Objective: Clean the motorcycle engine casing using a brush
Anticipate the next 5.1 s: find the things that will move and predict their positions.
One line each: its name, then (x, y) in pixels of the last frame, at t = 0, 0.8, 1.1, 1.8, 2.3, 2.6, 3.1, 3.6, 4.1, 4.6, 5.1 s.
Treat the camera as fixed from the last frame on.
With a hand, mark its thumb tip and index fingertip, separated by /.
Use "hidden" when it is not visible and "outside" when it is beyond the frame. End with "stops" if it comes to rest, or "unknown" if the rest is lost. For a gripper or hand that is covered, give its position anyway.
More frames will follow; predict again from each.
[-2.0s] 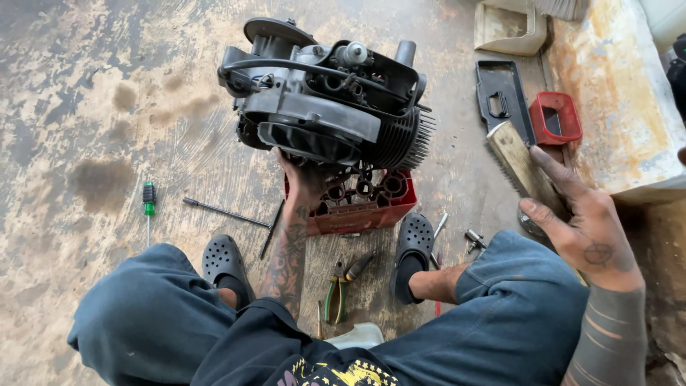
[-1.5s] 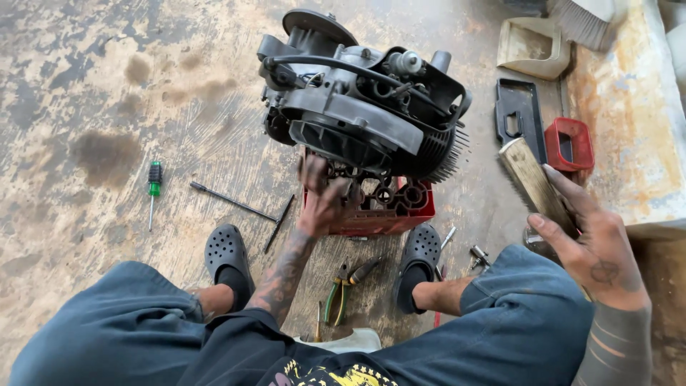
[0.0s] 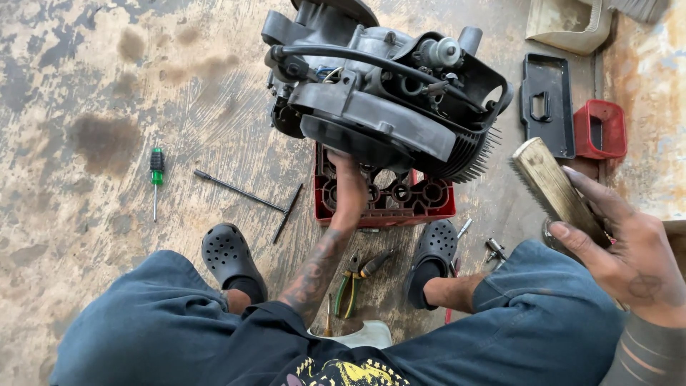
wooden-handled wire brush: (560, 198) (571, 220) (588, 218) outside outside outside outside outside outside (486, 377) outside
black finned engine flywheel: (354, 142) (344, 144) (348, 130) (353, 155) (392, 201) (392, 201) (392, 201) (392, 201) (352, 138) (342, 143) (347, 161)
left hand: (349, 155)/(334, 130) (385, 168)/(351, 146) (309, 121)/(317, 105) (398, 197)/(397, 184) (375, 203)/(365, 188) (350, 244)/(323, 228) (337, 206)/(334, 193) (348, 187)/(348, 173) (349, 159)/(302, 150) (360, 165)/(295, 143) (299, 151)/(327, 136)
right hand: (558, 233)/(569, 173) (571, 253)/(581, 198) (589, 259)/(606, 198) (655, 329)/outside outside outside outside outside outside (509, 382)/(500, 345) outside/(491, 351)

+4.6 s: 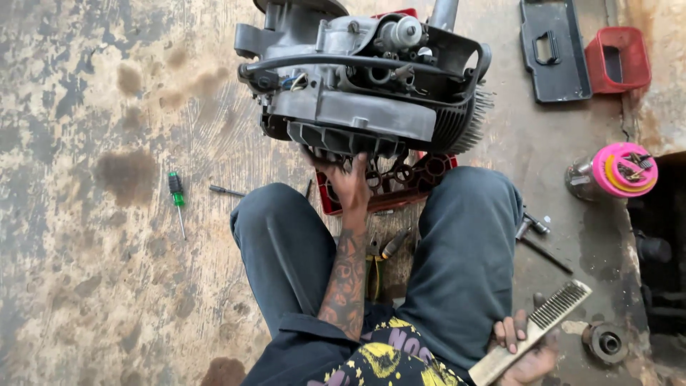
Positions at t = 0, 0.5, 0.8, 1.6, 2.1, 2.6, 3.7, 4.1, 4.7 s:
wooden-handled wire brush: (533, 331) (525, 342) (530, 349) (529, 372) (566, 334) (537, 147) (470, 114) (453, 141) (465, 160)
black finned engine flywheel: (343, 139) (353, 154) (363, 149) (347, 137) (288, 126) (347, 145) stops
left hand: (366, 155)/(301, 147) (307, 154)/(330, 133) (333, 147)/(334, 126) (395, 168)/(344, 151) (337, 160)/(275, 159) (360, 144)/(318, 103) (380, 130)/(381, 105) (377, 131)/(378, 106) (386, 125)/(385, 102)
right hand: (556, 332)/(541, 298) (546, 339)/(533, 306) (554, 346)/(539, 311) (560, 374)/(539, 355) (601, 340)/(566, 336) (553, 151)/(548, 130) (464, 89)/(487, 64) (455, 113)/(479, 87) (474, 147)/(501, 126)

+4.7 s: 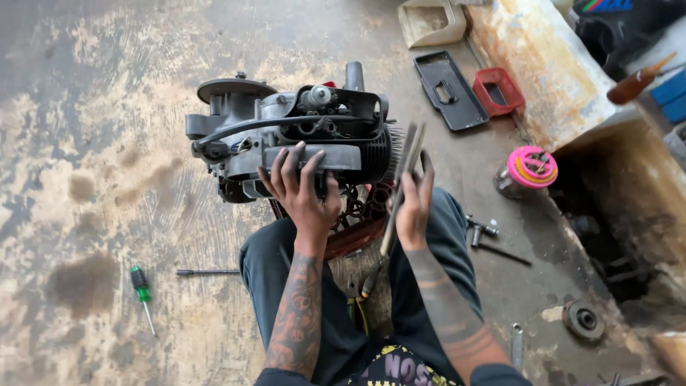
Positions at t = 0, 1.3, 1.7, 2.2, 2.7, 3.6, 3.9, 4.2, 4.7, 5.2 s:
wooden-handled wire brush: (402, 184) (387, 198) (380, 226) (383, 195) (370, 206) (376, 209) (378, 192) (379, 189) (379, 187) (316, 269)
left hand: (330, 171)/(324, 153) (330, 176)/(325, 161) (330, 180)/(325, 163) (333, 181)/(330, 166) (335, 184)/(329, 165) (318, 203)/(296, 172) (326, 231)/(275, 192) (351, 243)/(311, 203) (373, 237)/(331, 201) (307, 242)/(302, 232)
right hand: (405, 173)/(420, 153) (384, 194)/(396, 174) (372, 214)/(387, 188) (373, 201)/(398, 176) (359, 213)/(383, 191) (362, 212)/(381, 186) (366, 201)/(382, 177) (367, 197)/(384, 171) (364, 206)/(381, 177) (329, 277)/(326, 243)

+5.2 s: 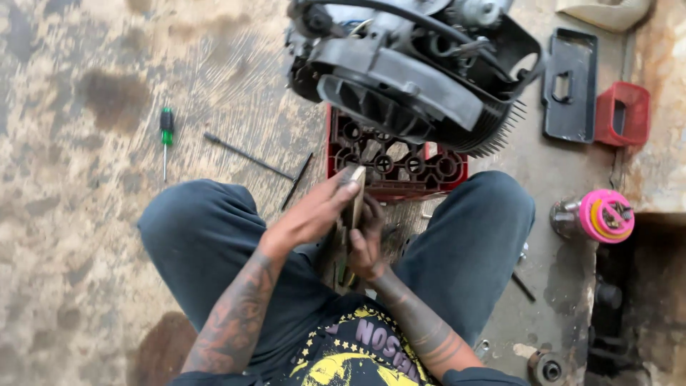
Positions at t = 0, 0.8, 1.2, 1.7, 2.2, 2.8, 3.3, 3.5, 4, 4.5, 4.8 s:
wooden-handled wire brush: (352, 214) (379, 252) (443, 149) (418, 228) (452, 229) (481, 211) (458, 148) (449, 141) (473, 135) (445, 109) (491, 129)
black finned engine flywheel: (372, 106) (372, 106) (372, 106) (372, 106) (366, 118) (360, 115) (363, 118) (355, 115) (363, 116) (376, 115) (366, 105)
left hand: (364, 187)/(356, 169) (194, 189)/(212, 161) (275, 180)/(261, 147) (331, 139)/(323, 115) (336, 113)/(324, 92) (333, 110)/(322, 88) (339, 98)/(308, 88) (332, 95)/(297, 90) (340, 110)/(328, 97) (346, 117)/(344, 106) (347, 129)/(333, 99)
right hand: (358, 228)/(372, 193) (407, 244)/(399, 218) (470, 173)/(465, 152) (466, 218)/(449, 192) (506, 190)/(491, 185) (554, 198)/(543, 175) (488, 193)/(480, 166) (483, 183)/(479, 146) (518, 175)/(497, 150) (494, 148)/(473, 126) (533, 166)/(515, 140)

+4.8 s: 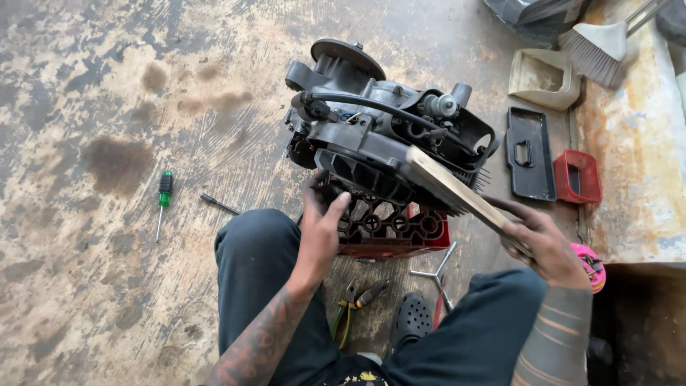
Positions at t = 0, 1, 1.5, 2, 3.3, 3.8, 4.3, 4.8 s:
wooden-handled wire brush: (466, 197) (478, 215) (441, 197) (432, 207) (416, 155) (522, 215) (553, 188) (539, 148)
left hand: (343, 200)/(331, 174) (361, 231)/(360, 226) (300, 241)/(299, 231) (319, 246)/(317, 235) (339, 255)/(337, 240) (336, 247)/(335, 222) (385, 203)/(323, 180) (360, 182)/(352, 164)
right hand: (505, 229)/(487, 207) (518, 247)/(514, 237) (471, 221)/(486, 209) (465, 232)/(482, 220) (462, 192)/(468, 214) (564, 247)/(561, 246) (575, 229)/(563, 220) (552, 190)/(540, 196)

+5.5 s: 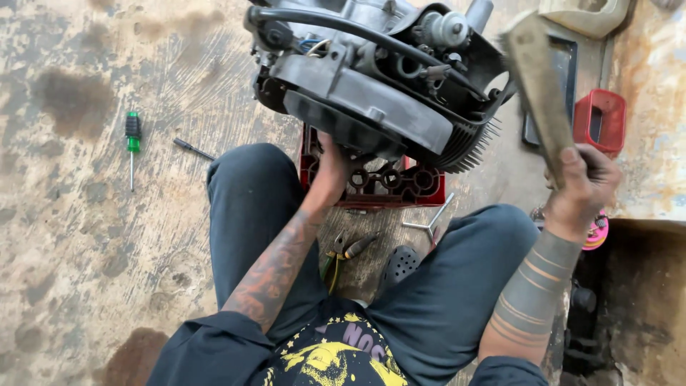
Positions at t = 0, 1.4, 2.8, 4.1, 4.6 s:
wooden-handled wire brush: (543, 105) (594, 150) (621, 146) (485, 186) (444, 186)
black finned engine flywheel: (343, 127) (336, 128) (342, 112) (334, 116) (355, 139)
left hand: (329, 136)/(324, 115) (299, 147)/(303, 115) (295, 123)/(294, 104) (364, 214)/(369, 179) (336, 163)/(351, 130)
right hand: (569, 151)/(559, 153) (620, 207)/(601, 216) (641, 212)/(628, 209) (510, 225)/(516, 198) (484, 210)/(479, 191)

